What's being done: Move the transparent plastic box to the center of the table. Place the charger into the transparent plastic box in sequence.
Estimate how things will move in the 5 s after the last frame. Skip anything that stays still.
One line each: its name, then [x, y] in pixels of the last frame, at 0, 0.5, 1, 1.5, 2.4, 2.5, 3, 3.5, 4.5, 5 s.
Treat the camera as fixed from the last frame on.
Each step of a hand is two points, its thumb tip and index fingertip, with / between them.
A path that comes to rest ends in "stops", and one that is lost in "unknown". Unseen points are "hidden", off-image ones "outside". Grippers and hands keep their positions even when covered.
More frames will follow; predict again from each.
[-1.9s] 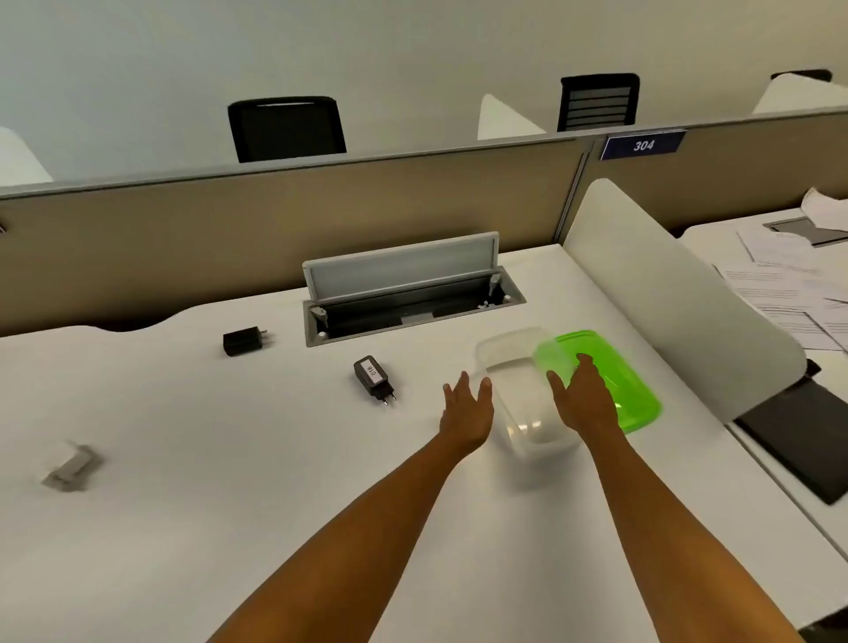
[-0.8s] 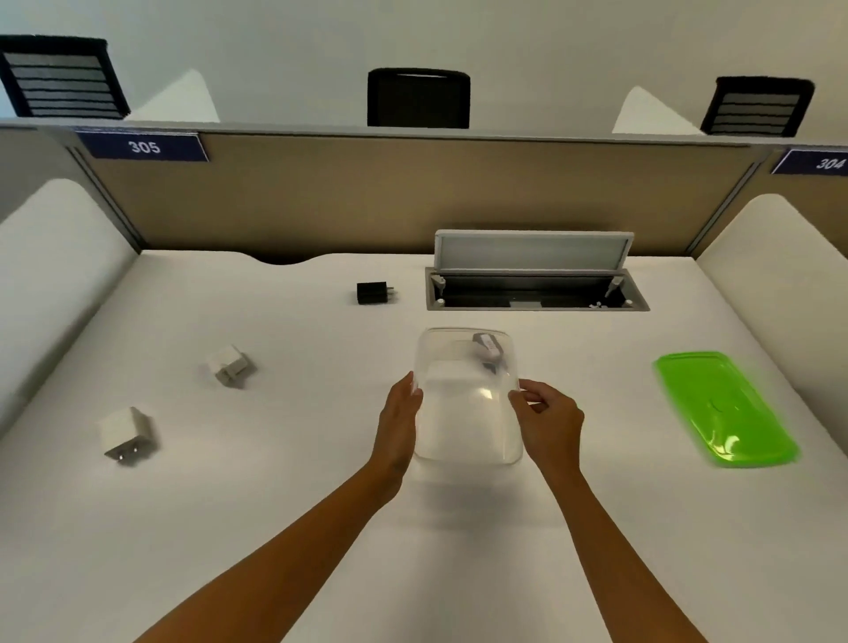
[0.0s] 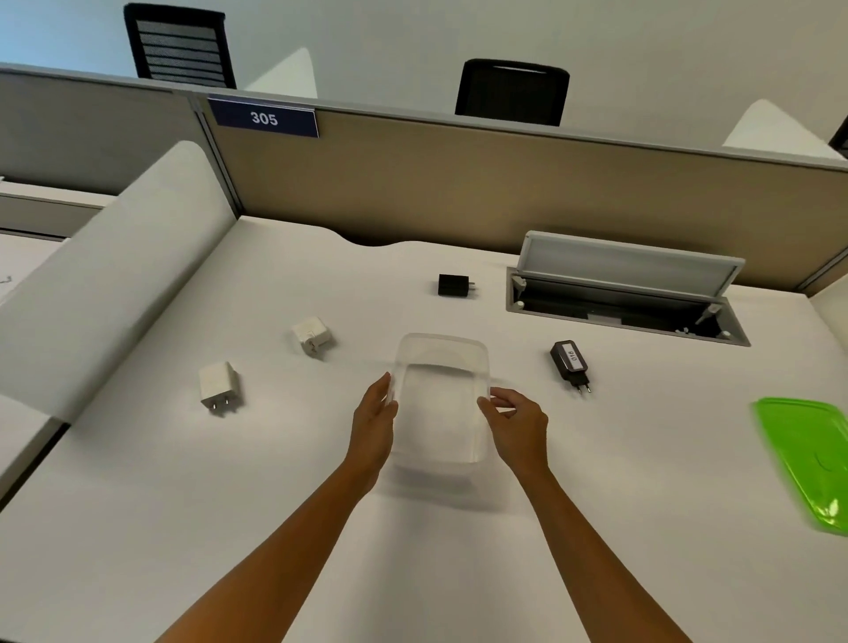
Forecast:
large black charger with label: [571, 365] [567, 357] [569, 359] [516, 354] [435, 455] stops
small black charger: [453, 285] [453, 285] [453, 285] [453, 285] [453, 285] [453, 285] [453, 285] [444, 290] [429, 407] [434, 427]
left hand: [391, 395]/[388, 377] [367, 455]/[361, 420] stops
right hand: [484, 395]/[489, 392] [551, 368]/[579, 349] [559, 371]/[582, 357] [509, 357]/[509, 340] [428, 434]/[423, 426] [424, 425]/[421, 421] [446, 308]/[445, 304] [450, 301]/[452, 276] [425, 417]/[431, 388] [438, 441]/[434, 412]

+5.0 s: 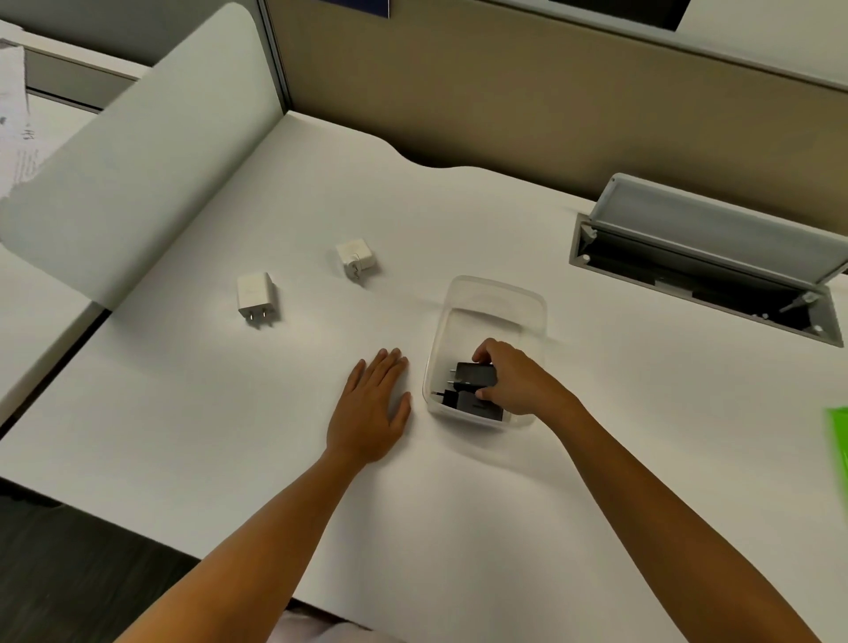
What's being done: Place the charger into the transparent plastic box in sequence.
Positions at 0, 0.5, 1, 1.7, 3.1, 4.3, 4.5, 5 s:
square white charger: [355, 257] [355, 257] [354, 256] [378, 256] [483, 348] stops
oblong white charger: [254, 294] [254, 294] [254, 294] [254, 294] [254, 294] [256, 291] [308, 293] [496, 303]
left hand: [406, 392]/[400, 356] [368, 364]/[355, 331] [354, 346]/[340, 314] [351, 346]/[339, 315] [354, 349]/[342, 317] [274, 295]/[243, 302] [319, 299]/[304, 303] [487, 317]/[492, 280]
right hand: [478, 392]/[477, 361] [454, 307]/[457, 302] [371, 269]/[342, 241] [372, 277]/[369, 238] [471, 349]/[489, 326] [547, 369]/[538, 359] stops

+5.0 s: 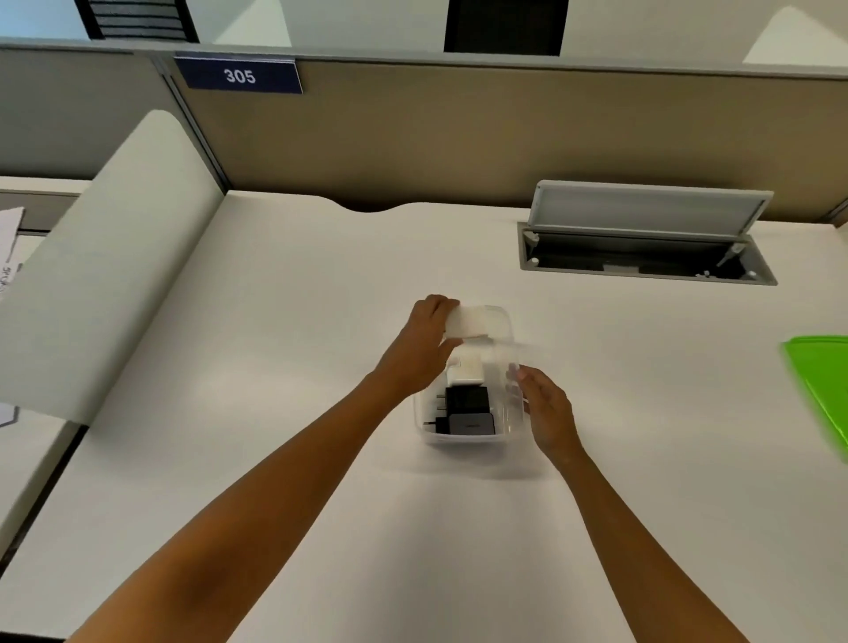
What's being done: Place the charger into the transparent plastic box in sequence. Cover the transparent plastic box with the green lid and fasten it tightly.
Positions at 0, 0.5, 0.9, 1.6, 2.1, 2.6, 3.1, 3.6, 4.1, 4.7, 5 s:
green plastic lid: [824, 384] [824, 384] [824, 384] [824, 384] [824, 384] outside [791, 382] [541, 369] [489, 379] [488, 386] [490, 386]
oblong white charger: [462, 323] [470, 337] [467, 339] [454, 339] [454, 339] [454, 339] [454, 339] hidden hidden hidden hidden
left hand: [457, 338]/[452, 304] [457, 344]/[463, 318] [463, 335]/[468, 329] [552, 339]/[555, 336] [598, 356]/[601, 355] [591, 361]/[597, 359] [541, 345]/[541, 325] [466, 353]/[446, 328] [424, 367]/[408, 346] [415, 373]/[412, 406] [415, 373]/[414, 408]
right hand: [522, 373]/[510, 367] [522, 373]/[513, 366] [522, 375]/[512, 371] [692, 406]/[700, 393] [782, 412]/[817, 397] [765, 414]/[747, 405] [659, 324]/[678, 313] [554, 353]/[555, 346] [514, 359]/[520, 347] [508, 366]/[524, 369] [528, 369]/[521, 377]

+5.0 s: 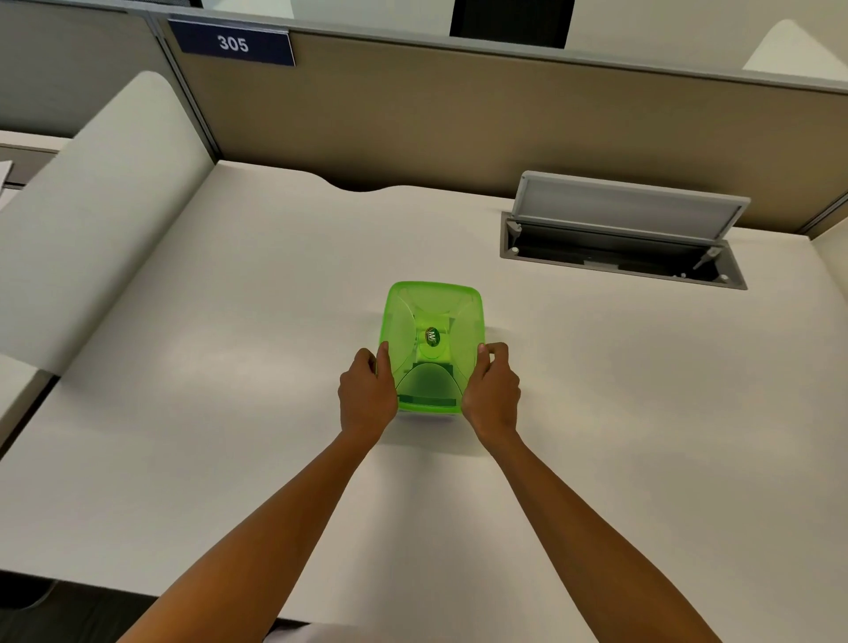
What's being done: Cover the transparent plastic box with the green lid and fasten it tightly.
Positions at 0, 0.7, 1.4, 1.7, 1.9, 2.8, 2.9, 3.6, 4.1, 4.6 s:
transparent plastic box: [432, 353] [430, 353] [428, 352] [450, 367] stops
green plastic lid: [432, 346] [431, 346] [428, 344] [450, 361] [454, 354] stops
left hand: [380, 344]/[377, 378] [395, 293]/[383, 319] [376, 291]/[369, 323] [391, 299]/[373, 334] [396, 302]/[382, 337] [398, 322]/[388, 317] [395, 322]/[389, 317] [439, 339]/[435, 313] [444, 347]/[437, 311] [415, 340]/[412, 317]
right hand: [490, 348]/[484, 356] [477, 338]/[483, 345] [478, 323]/[468, 331] [458, 310]/[456, 317] [457, 298]/[468, 300] [486, 333]/[506, 309] [485, 332]/[506, 308] [461, 346]/[476, 310] [457, 348]/[470, 309] [478, 344]/[506, 319]

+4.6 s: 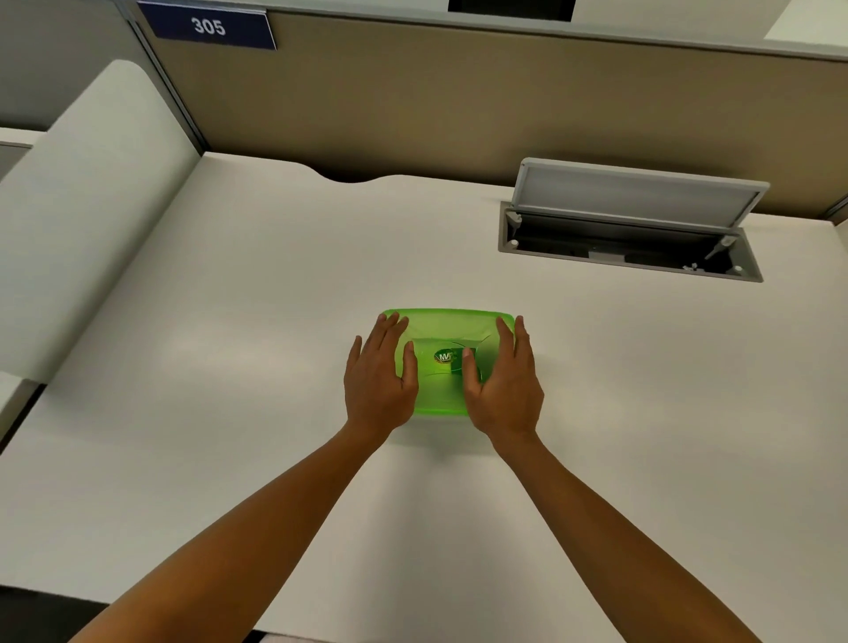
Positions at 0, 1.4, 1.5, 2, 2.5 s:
transparent plastic box: [445, 366] [469, 317] [478, 295] [488, 255] [488, 252]
green plastic lid: [445, 362] [470, 313] [478, 292] [488, 251] [488, 249]
left hand: [404, 347]/[402, 322] [400, 294]/[408, 293] [409, 279]/[417, 277] [428, 235]/[437, 236] [421, 235]/[432, 256]
right hand: [470, 350]/[501, 322] [548, 310]/[535, 302] [555, 291]/[541, 285] [560, 254]/[550, 253] [561, 252]/[552, 253]

